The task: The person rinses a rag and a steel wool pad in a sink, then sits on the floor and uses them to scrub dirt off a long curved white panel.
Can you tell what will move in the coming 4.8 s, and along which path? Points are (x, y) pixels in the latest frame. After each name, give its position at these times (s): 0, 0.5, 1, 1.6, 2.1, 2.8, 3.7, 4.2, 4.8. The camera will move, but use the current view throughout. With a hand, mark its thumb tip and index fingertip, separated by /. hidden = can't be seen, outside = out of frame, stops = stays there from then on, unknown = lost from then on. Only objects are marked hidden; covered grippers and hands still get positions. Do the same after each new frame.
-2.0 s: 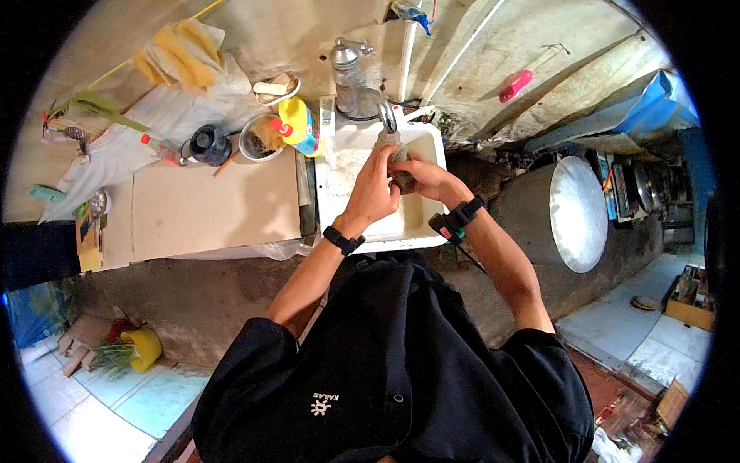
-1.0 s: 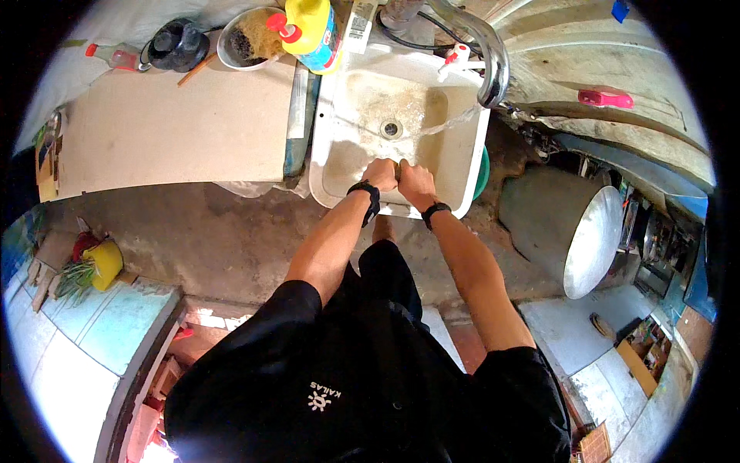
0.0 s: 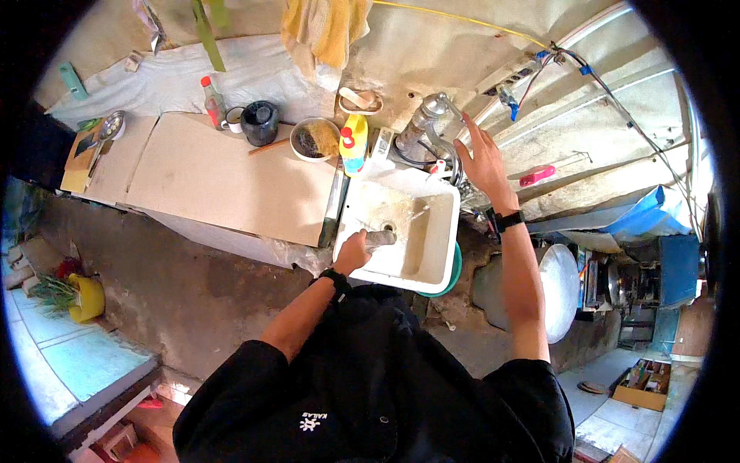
grey-brown rag: (379, 238) (400, 248) (425, 259) (404, 256) (405, 251) (383, 244) (176, 314) (142, 373) (140, 425)
left hand: (377, 260)/(375, 245) (391, 257)/(400, 240) (411, 275)/(440, 256) (406, 252)/(405, 250) (401, 254)/(414, 241) (276, 372)/(275, 371) (289, 419)/(293, 417) (242, 432)/(247, 430) outside
right hand: (467, 146)/(476, 119) (405, 269)/(412, 243) (428, 280)/(427, 278) (397, 271)/(401, 271) (402, 263)/(407, 252) (393, 262)/(398, 249) (180, 308)/(181, 301) (147, 381)/(147, 375) (146, 400)/(146, 394)

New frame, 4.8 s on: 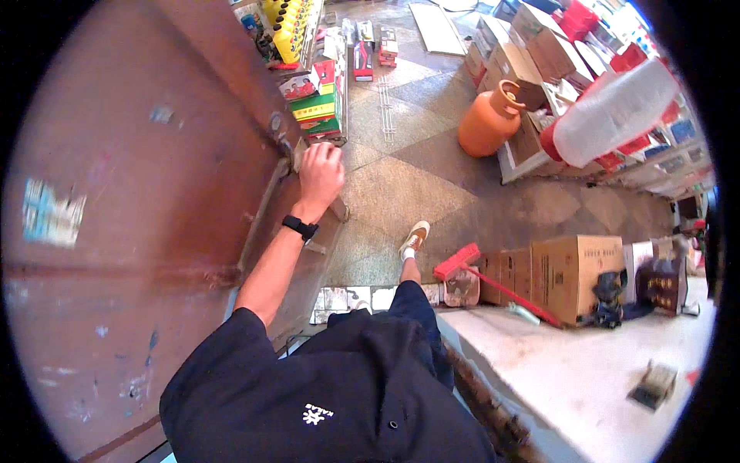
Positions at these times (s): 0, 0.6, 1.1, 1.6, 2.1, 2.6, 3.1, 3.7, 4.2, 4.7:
grey-brown rag: (470, 288) (488, 179) (502, 193) (495, 118) (483, 65) (492, 80) (483, 69) (474, 53) (449, 46) (434, 33)
brown wooden door: (145, 208) (152, 278) hidden hidden hidden hidden hidden hidden hidden (391, 221)
left hand: (341, 168)/(340, 159) (313, 218)/(305, 220) (373, 200)/(369, 207) (428, 80)/(426, 85) (380, 98)/(382, 102) (395, 53)/(394, 56) (409, 19)/(410, 22) (397, 12)/(399, 15) (390, 9)/(390, 12) outside
right hand: (444, 349)/(444, 354) (488, 193)/(489, 198) (501, 202)/(505, 213) (494, 146)/(497, 156) (487, 72)/(488, 76) (488, 78)/(491, 85) (486, 67)/(486, 75) (477, 51)/(476, 55) (446, 44)/(443, 47) (438, 33)/(435, 35)

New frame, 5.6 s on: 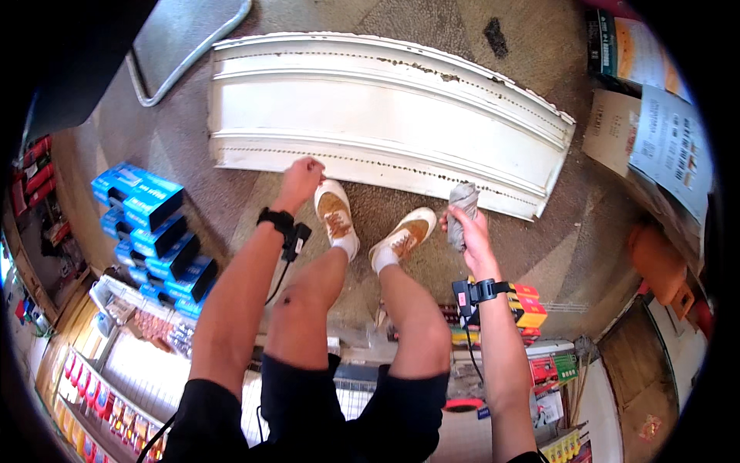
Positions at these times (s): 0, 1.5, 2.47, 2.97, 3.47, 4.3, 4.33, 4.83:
grey-brown rag: (461, 213) (545, 134) (534, 256) (494, 237) (475, 223) (544, 190) (539, 189) (368, 175)
long white metal panel: (387, 116) (400, 121) (419, 153) (410, 134) (400, 123) (438, 140) stops
left hand: (325, 171)/(328, 175) (305, 48)/(315, 41) (280, 208)/(282, 192) (315, 221)/(319, 216) (321, 194)/(330, 195) (343, 177)/(350, 153) stops
right hand: (459, 214)/(458, 214) (567, 115)/(562, 106) (562, 262)/(563, 237) (505, 240)/(503, 231) (478, 229)/(478, 227) (548, 197)/(560, 200) (546, 195)/(558, 198) (399, 187)/(394, 180)

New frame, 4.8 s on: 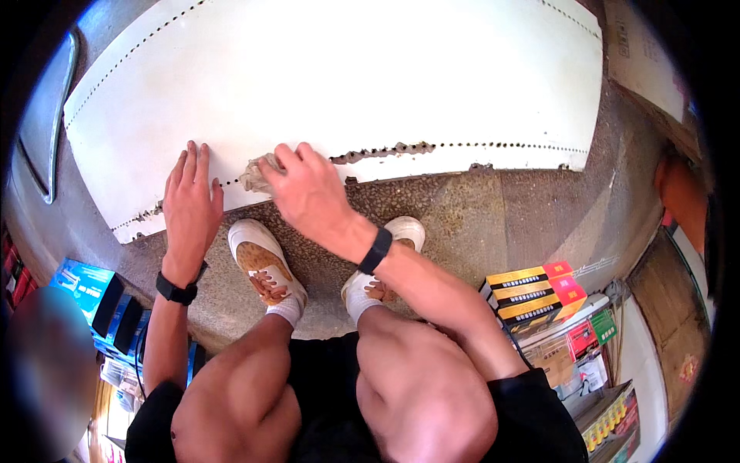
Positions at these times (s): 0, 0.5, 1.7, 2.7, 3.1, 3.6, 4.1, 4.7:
grey-brown rag: (261, 174) (446, 194) (234, 131) stops
dark steel wool pad: hidden hidden (431, 59) (442, 221) (438, 195) (435, 190) (440, 197) (447, 191)
left hand: (213, 194)/(206, 158) (307, 200)/(303, 158) (348, 204)/(340, 136) (385, 240)/(410, 213) (392, 217)/(417, 183) (391, 211)/(410, 187) (404, 195)/(405, 192) (421, 207)/(419, 207)
right hand: (292, 182)/(282, 173) (473, 187)/(476, 181) (477, 65)/(469, 76) (431, 223)/(437, 207) (428, 192)/(432, 183) (422, 194)/(428, 187) (435, 204)/(438, 186) (450, 197)/(447, 189)

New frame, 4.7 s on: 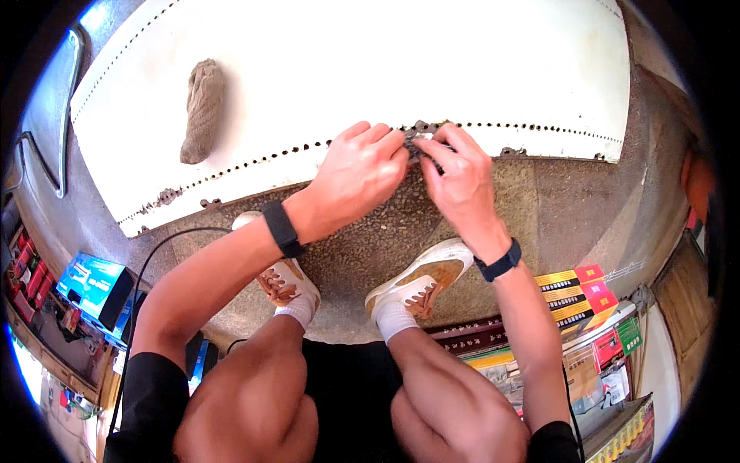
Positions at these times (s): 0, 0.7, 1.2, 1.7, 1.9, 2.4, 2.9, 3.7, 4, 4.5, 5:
dark steel wool pad: (416, 147) (422, 159) (423, 163) (412, 164) (430, 160) (416, 160) (425, 151) (433, 151) (421, 151) (432, 155) (428, 155)
left hand: (399, 174)/(394, 173) (400, 184)/(398, 180) (393, 184)/(391, 182) (383, 187)/(394, 159) (384, 185)/(408, 154) (361, 188)/(399, 149) (376, 183)/(415, 144) (377, 185)/(411, 144) (375, 182)/(410, 145) (398, 186)/(417, 140) (392, 179)/(418, 141)
right hand: (430, 161)/(426, 152) (430, 169)/(427, 158) (422, 171)/(422, 157) (416, 173)/(416, 160) (426, 168)/(429, 157) (421, 171)/(424, 159) (437, 166)/(434, 147) (439, 167)/(434, 149) (437, 163)/(430, 145) stops

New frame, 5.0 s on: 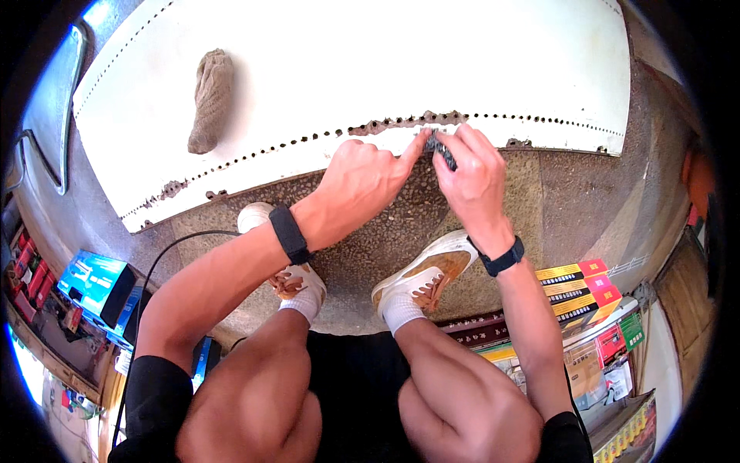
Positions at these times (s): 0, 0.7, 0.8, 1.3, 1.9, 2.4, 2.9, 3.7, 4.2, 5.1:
dark steel wool pad: (441, 148) (441, 143) (439, 142) (441, 139) (434, 134) (437, 134) (451, 148) (462, 139) (453, 143) (463, 144)
left hand: (403, 173)/(430, 134) (398, 171)/(424, 131) (403, 177)/(427, 134) (396, 173)/(429, 134) (403, 167)/(427, 130) (408, 164)/(430, 128) (423, 178)/(446, 136) (431, 169)/(444, 133) (426, 171)/(444, 133) (419, 168)/(448, 133)
right hand: (444, 158)/(451, 147) (444, 152)/(450, 142) (441, 152)/(447, 140) (444, 157)/(445, 138) (442, 151)/(444, 137) (441, 146)/(443, 133) (456, 161)/(460, 145) (460, 155)/(461, 140) (453, 155)/(454, 140) (463, 156)/(465, 143)

